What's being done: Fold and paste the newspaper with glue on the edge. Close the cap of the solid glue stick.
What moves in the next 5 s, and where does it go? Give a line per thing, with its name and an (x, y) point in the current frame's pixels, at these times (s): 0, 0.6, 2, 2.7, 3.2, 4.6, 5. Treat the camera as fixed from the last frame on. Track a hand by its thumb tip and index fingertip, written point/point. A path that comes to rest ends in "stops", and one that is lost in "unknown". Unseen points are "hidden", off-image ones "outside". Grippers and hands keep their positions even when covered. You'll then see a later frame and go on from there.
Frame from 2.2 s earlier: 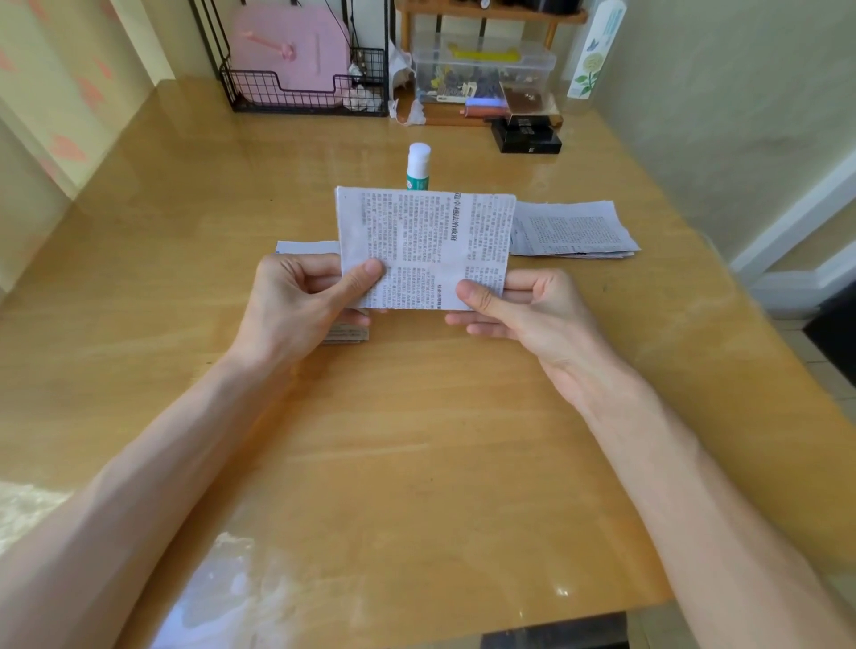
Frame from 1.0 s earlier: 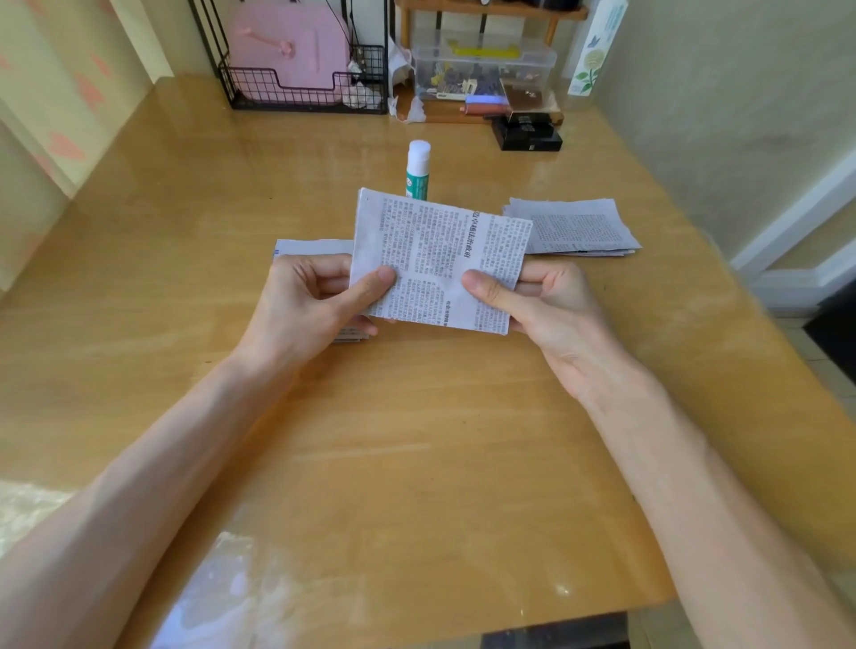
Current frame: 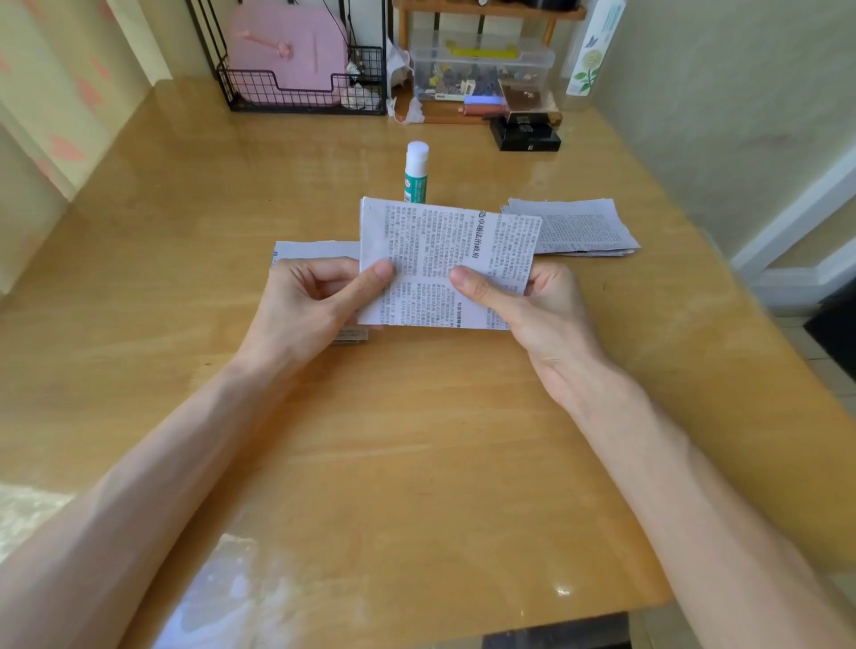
folded newspaper packet with small print: (448, 265) (427, 288) (571, 200) (571, 220) stops
green and white glue stick: (416, 185) (416, 185) (416, 185) (416, 185) (416, 185) (394, 246) (393, 248)
left hand: (387, 269)/(394, 286) (389, 273)/(394, 275) (507, 233)/(489, 214) (523, 237)/(517, 213) (406, 243)/(405, 224) (381, 233)/(385, 225) (384, 236)/(385, 228)
right hand: (458, 281)/(464, 271) (458, 271)/(459, 270) (631, 197)/(630, 196) (617, 195)/(629, 195) (463, 217)/(488, 188) (398, 265)/(390, 255) (397, 270)/(391, 257)

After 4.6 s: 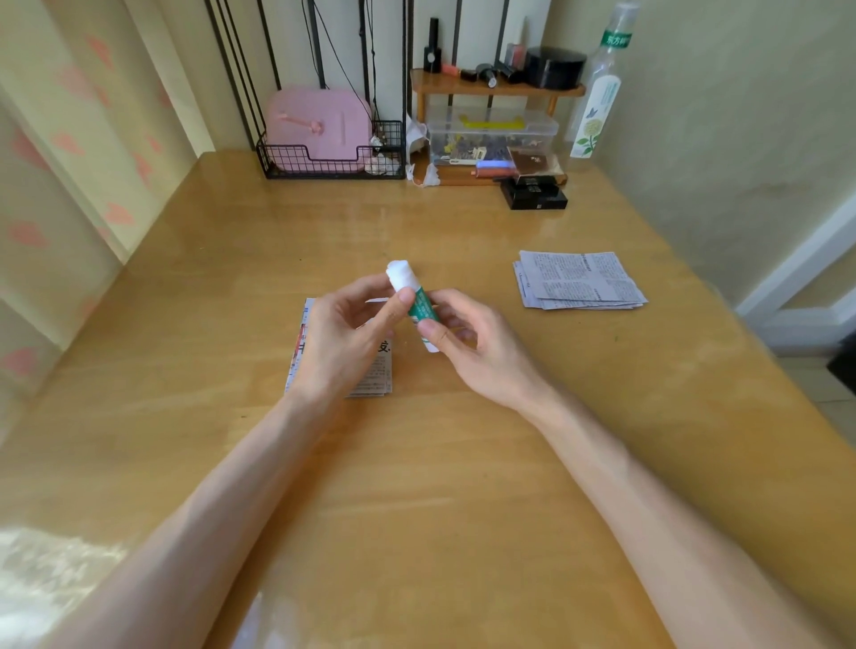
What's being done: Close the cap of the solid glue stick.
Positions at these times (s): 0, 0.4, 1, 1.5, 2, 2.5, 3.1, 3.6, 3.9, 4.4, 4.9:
left hand: (406, 295)/(409, 287) (409, 297)/(409, 289) (408, 294)/(409, 287) (392, 283)/(403, 275) (390, 279)/(403, 268) (390, 280)/(398, 265) (392, 280)/(401, 262) (390, 280)/(400, 261) (383, 276)/(395, 260) stops
right hand: (421, 323)/(413, 313) (420, 327)/(414, 314) (421, 330)/(415, 317) (427, 326)/(410, 319) (437, 306)/(417, 323) (444, 303)/(421, 324) (438, 321)/(434, 315) (442, 313)/(435, 306) (445, 302)/(427, 317) (445, 305)/(426, 313) (425, 326)/(437, 306)

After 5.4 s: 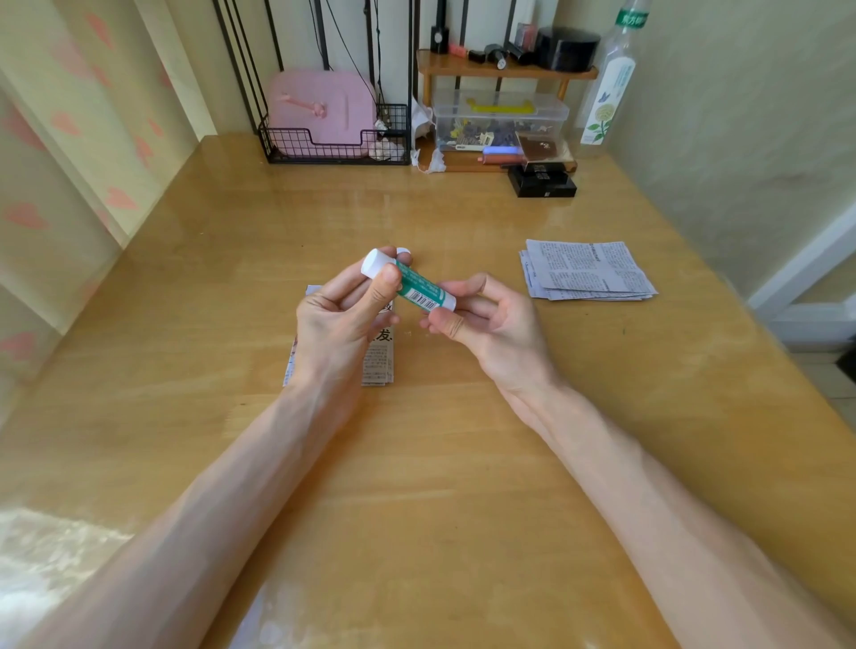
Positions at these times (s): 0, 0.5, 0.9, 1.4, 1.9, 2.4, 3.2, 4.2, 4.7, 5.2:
green and white glue stick: (411, 282) (407, 287) (451, 272) (466, 264) (453, 273) (449, 279) (437, 305) (439, 300) (439, 285) (436, 282)
white glue stick cap: (404, 253) (404, 253) (404, 253) (407, 258) (394, 274) (394, 264) (399, 301) (405, 296) (453, 252) (443, 252)
left hand: (390, 262)/(398, 249) (391, 268)/(398, 265) (415, 288)/(398, 247) (409, 262)/(394, 251) (403, 285)/(393, 267) (395, 282)/(383, 253) (406, 306)/(405, 293) (412, 304)/(411, 287) (459, 277)/(440, 230) (437, 298)/(429, 261)
right hand: (428, 318)/(443, 297) (420, 318)/(428, 293) (456, 292)/(461, 273) (470, 284)/(475, 267) (463, 291)/(463, 272) (458, 297)/(460, 275) (447, 317)/(442, 290) (448, 311)/(444, 286) (430, 303)/(437, 297) (434, 305)/(439, 294)

